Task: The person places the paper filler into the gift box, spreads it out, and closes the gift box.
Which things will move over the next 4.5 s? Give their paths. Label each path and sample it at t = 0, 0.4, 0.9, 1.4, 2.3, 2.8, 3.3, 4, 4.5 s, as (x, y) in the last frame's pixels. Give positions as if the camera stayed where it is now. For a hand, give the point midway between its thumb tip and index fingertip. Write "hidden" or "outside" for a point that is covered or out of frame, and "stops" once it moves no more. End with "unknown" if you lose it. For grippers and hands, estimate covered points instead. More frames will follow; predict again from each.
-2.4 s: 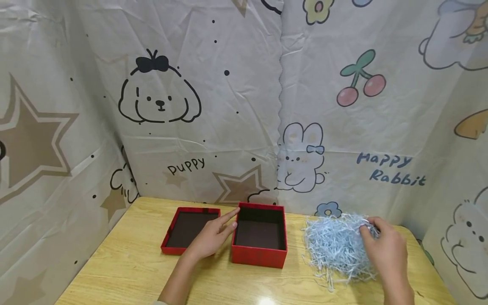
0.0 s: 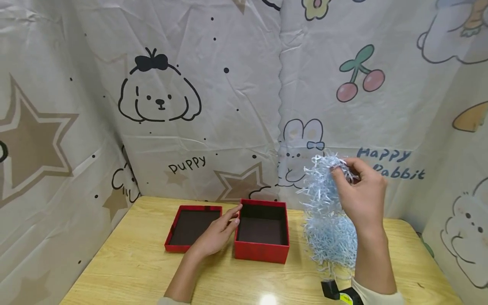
light blue shredded paper clump: (326, 180) (298, 179) (270, 177) (261, 170) (264, 201) (257, 217) (259, 223) (252, 228) (256, 229)
right hand: (332, 166) (306, 161) (278, 153) (270, 145) (267, 182) (262, 202) (262, 208) (252, 219) (259, 215)

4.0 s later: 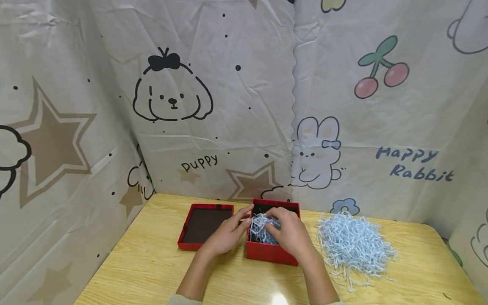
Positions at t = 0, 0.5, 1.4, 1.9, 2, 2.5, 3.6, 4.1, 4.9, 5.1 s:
light blue shredded paper pile: (355, 243) (355, 243) (355, 243) (355, 243) (355, 243) (348, 244) (351, 231) (353, 229) (354, 216) (356, 213)
right hand: (264, 219) (271, 216) (298, 207) (333, 209) (342, 211) (353, 220) (363, 210) (368, 203) (373, 177) (378, 171)

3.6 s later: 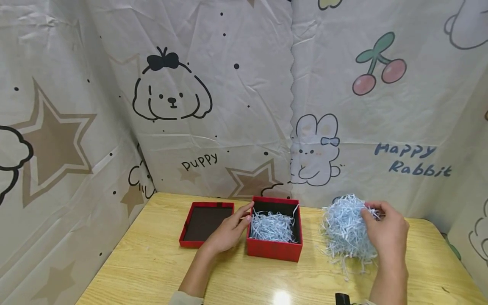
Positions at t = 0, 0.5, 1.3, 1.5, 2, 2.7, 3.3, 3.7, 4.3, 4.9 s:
light blue shredded paper clump: hidden hidden hidden hidden hidden hidden hidden hidden (361, 218) (368, 193)
light blue shredded paper pile: (349, 226) (352, 225) (351, 212) (353, 210) (357, 210) (340, 240) stops
right hand: (362, 206) (367, 200) (372, 173) (376, 167) (379, 165) (370, 171) (349, 207) (349, 219) (358, 216) (377, 185)

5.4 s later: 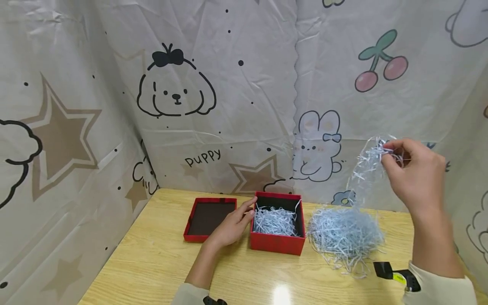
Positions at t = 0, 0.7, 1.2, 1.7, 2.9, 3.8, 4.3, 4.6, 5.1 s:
light blue shredded paper clump: (372, 161) (343, 136) (294, 172) (277, 206) (268, 220) hidden hidden hidden hidden
right hand: (383, 151) (357, 122) (304, 159) (283, 196) (269, 215) (324, 202) (366, 210) (363, 220) (365, 219)

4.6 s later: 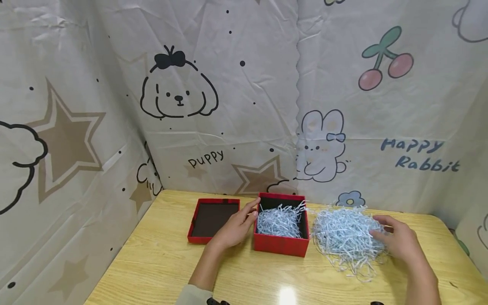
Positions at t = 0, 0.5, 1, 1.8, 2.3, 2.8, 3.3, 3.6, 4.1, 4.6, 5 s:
light blue shredded paper clump: hidden (373, 228) (374, 211) (365, 175) (340, 156) (295, 171) (280, 206) (271, 215) (268, 220) (278, 218) (278, 218)
right hand: (369, 221) (371, 220) (382, 200) (379, 157) (354, 137) (302, 150) (285, 192) (273, 207) (270, 217) (286, 208) (316, 202)

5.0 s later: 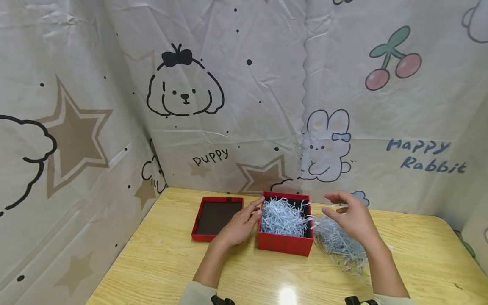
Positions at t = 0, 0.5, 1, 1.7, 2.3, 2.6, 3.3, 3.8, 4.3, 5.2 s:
light blue shredded paper pile: (342, 238) (342, 238) (345, 236) (353, 230) (365, 215) (358, 205) (313, 172) (288, 194) (286, 211) (292, 212)
right hand: (321, 201) (358, 212) (358, 227) (365, 218) (378, 198) (373, 188) (326, 155) (301, 172) (295, 193) (339, 192)

